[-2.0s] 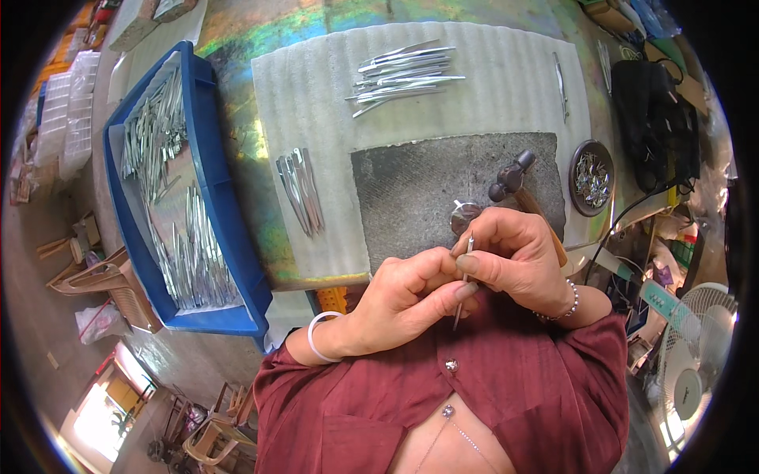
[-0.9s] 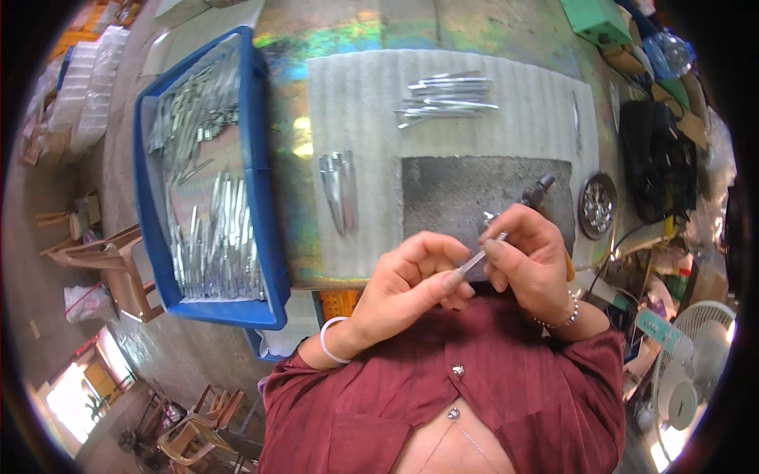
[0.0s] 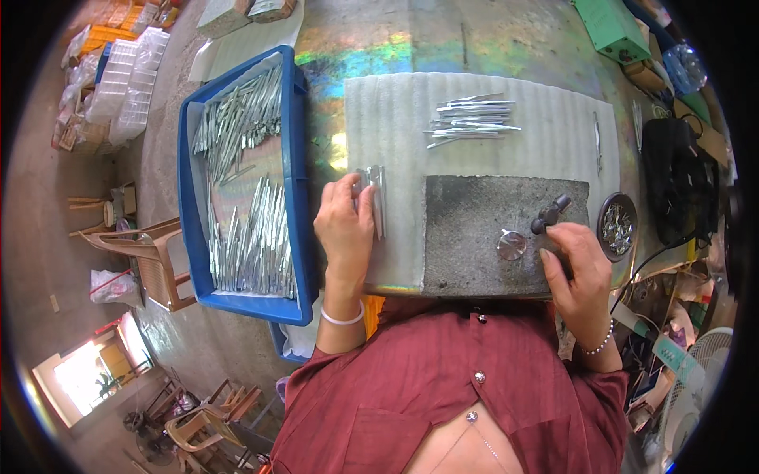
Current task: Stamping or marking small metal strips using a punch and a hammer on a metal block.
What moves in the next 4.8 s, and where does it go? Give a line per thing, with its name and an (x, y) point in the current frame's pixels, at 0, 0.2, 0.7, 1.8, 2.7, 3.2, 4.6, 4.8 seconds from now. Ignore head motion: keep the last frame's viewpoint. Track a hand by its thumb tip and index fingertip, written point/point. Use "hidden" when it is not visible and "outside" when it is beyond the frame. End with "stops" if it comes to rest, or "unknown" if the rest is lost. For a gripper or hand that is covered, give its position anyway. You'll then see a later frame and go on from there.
ball-peen hammer with wooden handle: (556, 225) (555, 226) (547, 231) (619, 218) (640, 236) (572, 255) (532, 248) (561, 238)
tapered silver metal strip: hidden hidden (453, 98) (441, 242) (438, 227) (497, 232) (450, 223) (462, 232)
tiny metal pin: hidden hidden hidden hidden (618, 225) (531, 267) (500, 255) (514, 252)
left hand: (369, 189)/(358, 177) (392, 168)/(388, 157) (457, 99)/(449, 94) (440, 252)/(441, 237) (465, 252)/(470, 245) (501, 243)/(515, 239) (485, 244)/(487, 237) (493, 250)/(498, 246)
right hand: (549, 256)/(555, 229) (556, 251)/(563, 211) (553, 257)/(564, 229) (618, 222)/(624, 223) (624, 229)/(624, 224) (538, 269)/(538, 260) (523, 259)/(531, 227) (556, 253)/(556, 224)

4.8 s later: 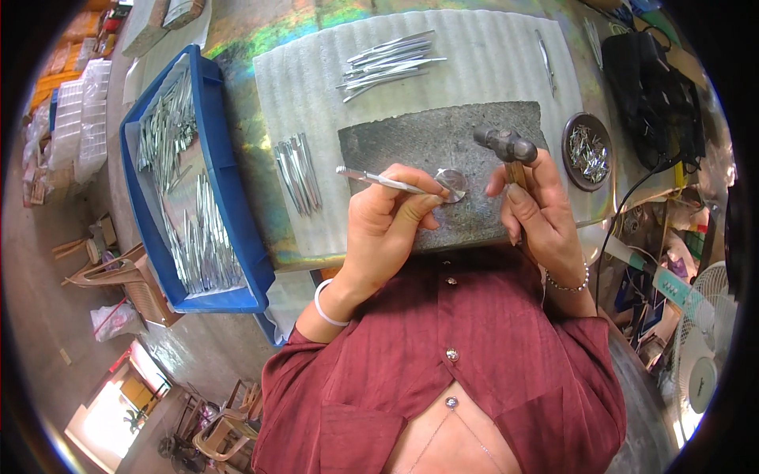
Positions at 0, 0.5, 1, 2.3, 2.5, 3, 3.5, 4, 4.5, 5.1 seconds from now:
ball-peen hammer with wooden handle: (515, 169) (521, 177) (520, 178) (547, 217) (530, 245) (553, 300) (518, 282) (565, 305) (508, 143) (509, 151)
tapered silver metal strip: (389, 182) (397, 193) (399, 189) (473, 211) (468, 212) (465, 210) (462, 204) (462, 207) (340, 151) (374, 193)
slim metal piece with small knob: (546, 62) (546, 62) (546, 62) (546, 62) (546, 62) (546, 62) (546, 62) (546, 62) (546, 62) (558, 53)
left hand: (432, 196)/(435, 190) (435, 195)/(438, 191) (435, 192)/(438, 192) (453, 209)/(454, 202) (449, 208)/(452, 202) (446, 207)/(457, 199) (446, 204)/(452, 197) (444, 203)/(450, 200) (372, 165)/(393, 147) (390, 194)/(391, 158)
right hand: (510, 188)/(504, 154) (500, 204)/(498, 158) (499, 203)/(497, 168) (543, 242)/(543, 181) (544, 272)/(546, 214) (550, 296)/(562, 259) (552, 296)/(553, 255) (580, 296)/(590, 259) (535, 170)/(530, 130) (560, 56)/(561, 45)

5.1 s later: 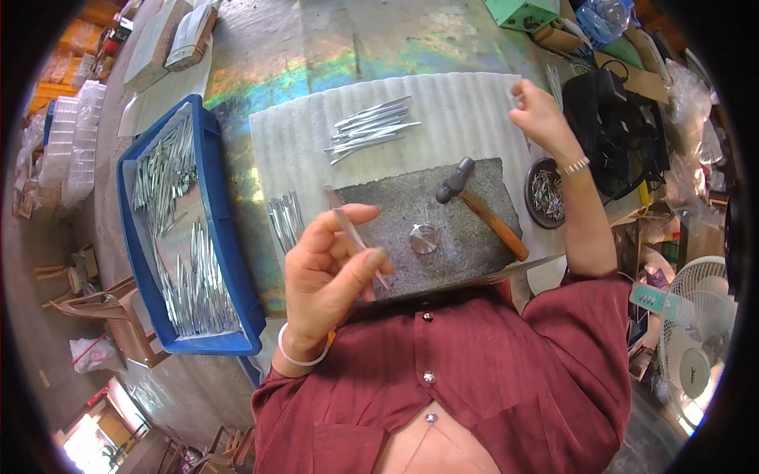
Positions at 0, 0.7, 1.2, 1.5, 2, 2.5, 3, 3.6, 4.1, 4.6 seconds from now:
tapered silver metal strip: (361, 246) (427, 257) (432, 267) (436, 268) (435, 273) (442, 286) (451, 285) (365, 233) (465, 261) (413, 303)
slim metal piece with small knob: (519, 104) (445, 256) (445, 260) (448, 260) (437, 276) (446, 287) (459, 282) (515, 124) (494, 121) (494, 121)
left hand: (373, 247)/(373, 217) (425, 270)/(426, 252) (430, 281)/(429, 268) (436, 283)/(432, 275) (447, 252)/(439, 253) (461, 267)/(450, 269) (473, 264)/(459, 267) (363, 233)/(361, 224) (425, 276)/(418, 267) (420, 316)/(414, 306)
right hand: (520, 107)/(522, 96) (441, 260)/(442, 246) (434, 273)/(440, 256) (438, 275)/(444, 260) (444, 207)/(456, 230) (460, 220)/(467, 244) (472, 218)/(477, 243) (507, 89)/(510, 94) (456, 272)/(448, 258) (412, 275)/(411, 276)

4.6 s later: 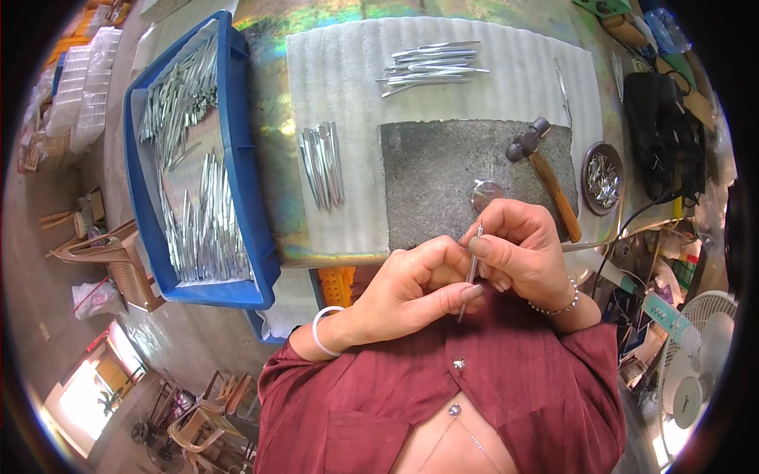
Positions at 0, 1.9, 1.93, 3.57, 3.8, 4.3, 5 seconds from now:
ball-peen hammer with wooden handle: (546, 175) (546, 175) (546, 175) (546, 186) (556, 188) (625, 181) (618, 170)
tapered silver metal strip: hidden hidden hidden (449, 47) (448, 48) (442, 96) (422, 218)
left hand: (474, 289)/(467, 276) (469, 275)/(463, 265) (468, 274)/(463, 264) (447, 49)/(435, 37) (442, 55)/(430, 45) (443, 70)/(422, 61) (437, 219)/(445, 203)
right hand: (477, 241)/(474, 242) (463, 226)/(460, 227) (461, 226)/(458, 226) (543, 214)/(553, 176) (548, 214)/(557, 177) (610, 183)/(615, 173) (609, 174)/(611, 177)

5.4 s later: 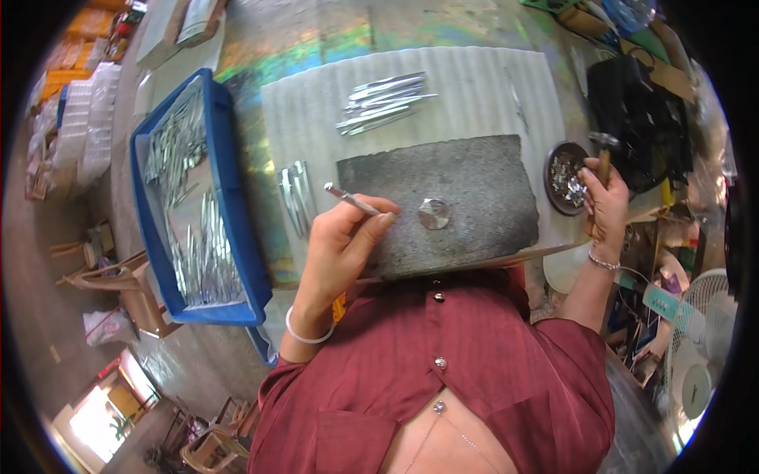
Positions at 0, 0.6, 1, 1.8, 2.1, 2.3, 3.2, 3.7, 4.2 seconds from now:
ball-peen hammer with wooden handle: (604, 168) (475, 216) (464, 206) (476, 204) (443, 210) (466, 202) (480, 204) stops
tapered silver metal strip: (359, 204) (388, 204) (384, 208) (357, 205) (356, 204) (381, 207) (388, 218) (389, 218) (385, 208)
tiny metal pin: (580, 175) (520, 205) (434, 244) (442, 221) (423, 229) (438, 223) hidden hidden hidden
left hand: (387, 219)/(392, 214) (402, 219)/(416, 210) (404, 226)/(416, 218) (381, 218)/(389, 211) (398, 220)/(400, 211) (419, 221)/(419, 215) (415, 222)/(421, 216) (421, 221)/(421, 218) (421, 218)/(421, 215)
right hand: (585, 170)/(587, 162) (461, 244)/(456, 233) (445, 252)/(444, 227) (455, 226)/(458, 192) (443, 233)/(443, 195) (452, 229)/(456, 195) (460, 225)/(462, 206) stops

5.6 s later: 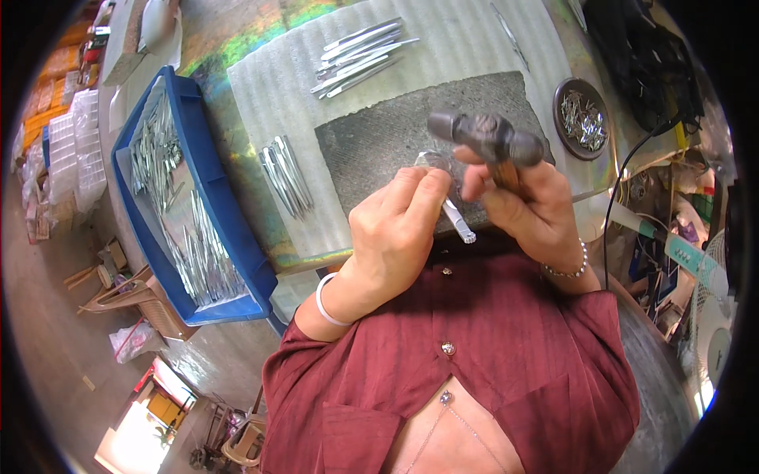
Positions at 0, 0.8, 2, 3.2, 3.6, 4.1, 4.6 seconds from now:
ball-peen hammer with wooden handle: (502, 166) (469, 236) (646, 440) (475, 134) stops
tapered silver metal strip: (452, 213) (465, 196) (459, 194) (321, 146) (359, 175) (439, 170) (439, 198)
slim metal piece with small knob: (511, 36) (511, 36) (511, 36) (511, 36) (506, 22) (481, 206) (465, 182)
left hand: (433, 197)/(444, 179) (442, 199)/(445, 188) (434, 192)/(443, 186) (351, 159)/(365, 132) (373, 193)/(388, 172) (435, 200)/(443, 173) (437, 217)/(437, 195)
right hand: (476, 194)/(471, 167) (499, 233)/(492, 196) (597, 371)/(613, 336) (521, 134)/(511, 92) (512, 22)/(510, 6) (487, 171)/(470, 161) (444, 206)/(446, 179)

